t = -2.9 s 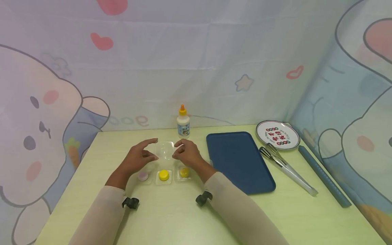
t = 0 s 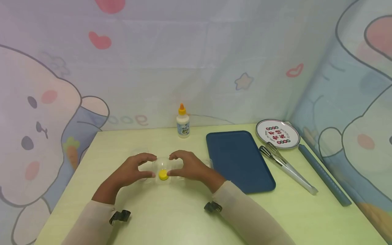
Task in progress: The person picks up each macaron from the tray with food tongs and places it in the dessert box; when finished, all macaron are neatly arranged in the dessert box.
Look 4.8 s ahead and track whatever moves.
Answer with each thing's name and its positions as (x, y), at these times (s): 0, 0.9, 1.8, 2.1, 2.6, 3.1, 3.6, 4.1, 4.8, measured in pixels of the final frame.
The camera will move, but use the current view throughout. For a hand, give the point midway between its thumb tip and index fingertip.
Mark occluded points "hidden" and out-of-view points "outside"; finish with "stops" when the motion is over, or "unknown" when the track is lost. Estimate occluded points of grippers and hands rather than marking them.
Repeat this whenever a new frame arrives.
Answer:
left hand: (158, 164) (160, 169) (159, 172) (159, 172) (158, 168) (145, 156) (139, 151) (137, 149) (137, 149)
right hand: (169, 164) (169, 170) (170, 171) (170, 171) (169, 168) (168, 162) (163, 155) (154, 154) (147, 154)

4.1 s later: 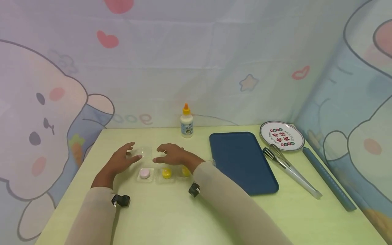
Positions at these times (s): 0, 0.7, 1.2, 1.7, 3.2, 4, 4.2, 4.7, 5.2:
clear plastic dome lid: (143, 154) (143, 154) (143, 152) (145, 149) (146, 156) (146, 162) (146, 163) (145, 168) (144, 171)
left hand: (141, 148) (141, 147) (139, 146) (139, 145) (143, 154) (143, 160) (144, 160) (143, 164) (142, 166)
right hand: (157, 153) (150, 153) (149, 153) (154, 147) (155, 156) (153, 161) (153, 162) (153, 166) (152, 168)

